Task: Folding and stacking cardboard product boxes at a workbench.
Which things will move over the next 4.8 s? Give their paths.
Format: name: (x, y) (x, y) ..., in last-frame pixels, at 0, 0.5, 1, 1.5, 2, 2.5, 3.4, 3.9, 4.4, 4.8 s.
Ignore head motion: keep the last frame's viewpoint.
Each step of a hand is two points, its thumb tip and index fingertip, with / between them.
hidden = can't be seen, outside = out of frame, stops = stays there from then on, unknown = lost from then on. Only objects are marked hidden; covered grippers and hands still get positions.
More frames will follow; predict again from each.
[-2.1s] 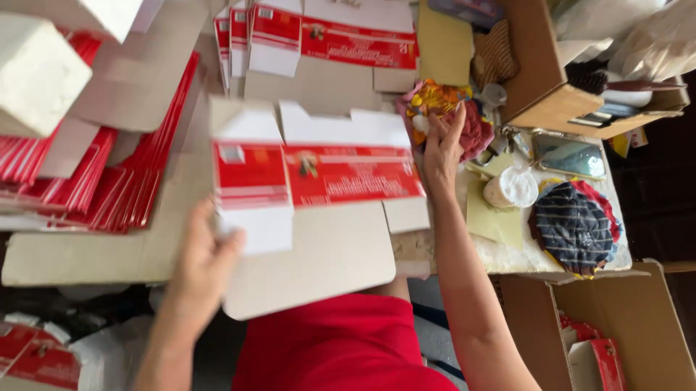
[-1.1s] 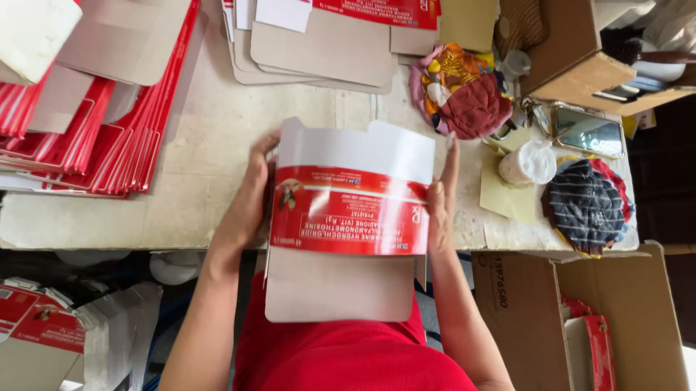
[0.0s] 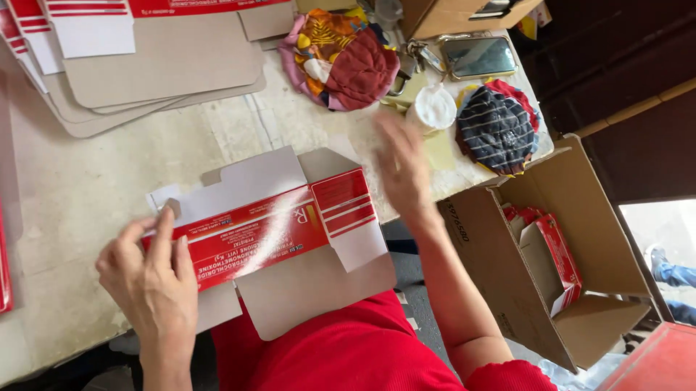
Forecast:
red and white cardboard box: (281, 241) (280, 243) (277, 244) (274, 260) (262, 264) (259, 267) (300, 286) (266, 255) (246, 249) (244, 250)
red and white cardboard box: (169, 33) (169, 33) (169, 33) (169, 33) (169, 33) (169, 33) (169, 33) (169, 33) (169, 33) (129, 29)
left hand: (189, 244)/(164, 215) (233, 255)/(172, 223) (232, 257)/(169, 226) (240, 255)/(182, 252) (236, 259)/(180, 257) (227, 186)/(225, 138) (314, 248)/(291, 250) (225, 209)/(211, 197) (255, 215)/(225, 173) (255, 215)/(225, 172)
right hand: (382, 157)/(385, 117) (373, 150)/(354, 134) (409, 147)/(390, 136) (236, 209)/(206, 188) (228, 217)/(184, 226) (328, 180)/(383, 118) (310, 203)/(262, 142) (302, 170)/(301, 125) (226, 112)/(173, 10) (213, 72)/(140, 38)

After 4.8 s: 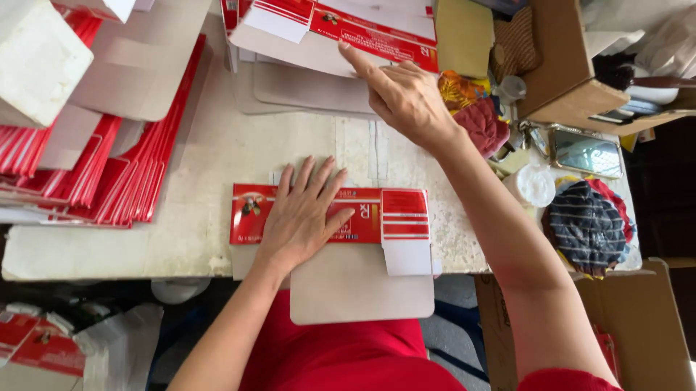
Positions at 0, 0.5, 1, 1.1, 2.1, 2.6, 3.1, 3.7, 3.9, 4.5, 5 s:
red and white cardboard box: (337, 237) (299, 232) (250, 227) stops
red and white cardboard box: (337, 41) (328, 245) (410, 231) (404, 243) (331, 234) (337, 242) (352, 240) stops
left hand: (354, 211)/(343, 168) (318, 200)/(316, 165) (312, 196)/(297, 155) (312, 185)/(306, 164) (244, 180)/(256, 169) (261, 202)/(232, 150) (328, 249)/(273, 187) (328, 251)/(285, 188) (328, 251)/(284, 189) (327, 248)/(284, 215) (331, 220)/(347, 172)
right hand: (374, 88)/(348, 51) (426, 213)/(472, 167) (542, 175)/(615, 122) (531, 186)/(587, 131) (395, 213)/(447, 163) (387, 228)/(429, 177) (422, 207)/(467, 160) (486, 199)/(488, 176) (455, 196)/(447, 183) (325, 193)/(294, 175) (413, 206)/(461, 167)

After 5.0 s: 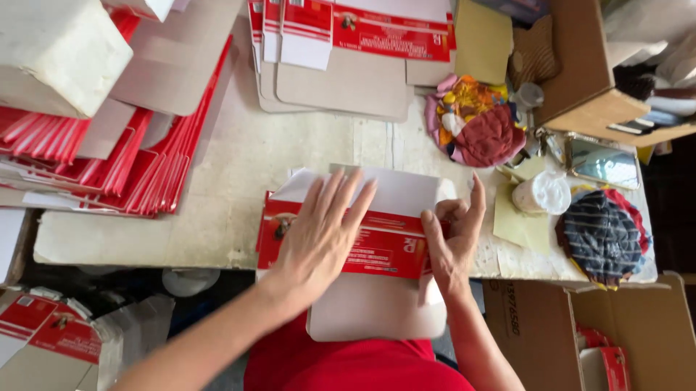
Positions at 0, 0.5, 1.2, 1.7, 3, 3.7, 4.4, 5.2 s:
red and white cardboard box: (364, 248) (425, 252) (413, 249) (384, 245) (305, 241) stops
red and white cardboard box: (359, 52) (359, 52) (359, 52) (359, 52) (345, 235) (426, 255) (350, 257) (365, 251)
left hand: (348, 227)/(366, 181) (384, 233)/(371, 222) (388, 242)/(372, 240) (338, 213)/(328, 181) (334, 236)/(332, 217) (327, 206)/(318, 176) (273, 225)/(266, 194) (347, 258)/(297, 195)
right hand: (428, 216)/(476, 179) (407, 273)/(417, 186) (413, 216)/(393, 155) (400, 196)/(414, 159) (447, 213)/(497, 157) (553, 226)/(594, 142) (400, 236)/(446, 185) (438, 217)/(473, 177)

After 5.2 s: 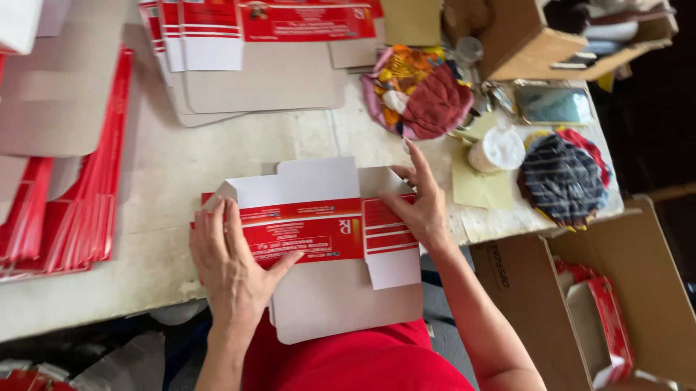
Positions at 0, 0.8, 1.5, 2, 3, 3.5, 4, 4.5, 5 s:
red and white cardboard box: (321, 244) (318, 244) (299, 258) (311, 266) (315, 295) (303, 263) (293, 255) (318, 309) (318, 309)
red and white cardboard box: (277, 41) (277, 41) (277, 41) (277, 41) (277, 41) (277, 41) (277, 41) (270, 217) (316, 248)
left hand: (301, 257)/(228, 206) (296, 257)/(232, 210) (293, 259)/(237, 243) (289, 190)/(300, 139) (343, 253)/(321, 250) (280, 212)/(256, 179) (330, 225)/(282, 170) (323, 223)/(278, 170) (255, 197)/(234, 161)
right hand: (387, 192)/(414, 142) (431, 177)/(404, 165) (280, 216)/(237, 209) (395, 206)/(472, 165) (334, 223)/(290, 147) (351, 192)/(347, 150) (290, 119)/(272, 27) (341, 244)/(294, 216) (416, 168)/(465, 102)

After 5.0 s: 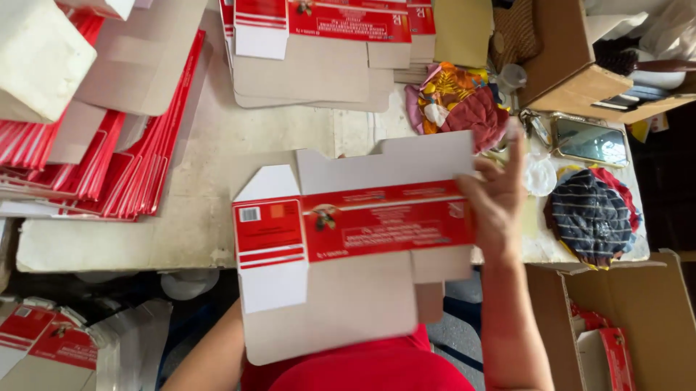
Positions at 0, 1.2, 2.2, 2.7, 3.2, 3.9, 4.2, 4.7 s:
red and white cardboard box: (348, 244) (335, 239) (359, 241) (362, 236) (356, 240) (351, 244) (350, 245) (365, 258)
left hand: (302, 186)/(288, 150) (225, 185)/(270, 173) (333, 242)/(280, 188) (329, 245)/(285, 190) (330, 246)/(282, 192) (331, 241)/(282, 211) (349, 212)/(341, 156) (375, 240)/(353, 229)
right hand: (458, 183)/(516, 129) (402, 191)/(442, 143) (434, 194)/(464, 154) (511, 195)/(517, 165) (463, 191)/(451, 178) (335, 206)/(300, 193) (416, 213)/(473, 170) (398, 248)/(399, 163)

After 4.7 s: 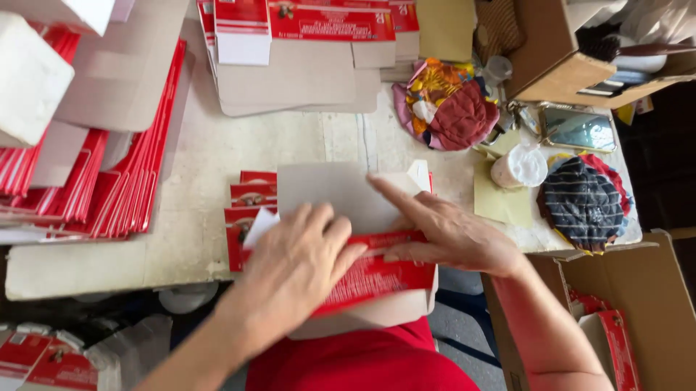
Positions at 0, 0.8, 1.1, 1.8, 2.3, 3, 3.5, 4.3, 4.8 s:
red and white cardboard box: (353, 261) (349, 265) (329, 243) (332, 254) (413, 283) (413, 283) (413, 283) hidden hidden
red and white cardboard box: (302, 43) (302, 43) (302, 43) (302, 62) (322, 243) (336, 238) (348, 241) (338, 243) (352, 236)
left hand: (362, 242)/(340, 232) (344, 224)/(335, 224) (352, 225)/(328, 171) (356, 237)/(331, 186) (302, 219)/(289, 181) (245, 188)/(257, 171) (263, 192)/(284, 170) (257, 210)/(216, 167) (325, 247)/(267, 195)
right hand: (388, 248)/(384, 161) (418, 188)/(418, 133) (367, 179)/(365, 128) (344, 129)/(313, 89) (441, 182)/(500, 127) (427, 212)/(452, 136) (420, 175)/(445, 132) (380, 212)/(422, 159) (418, 189)/(460, 139)

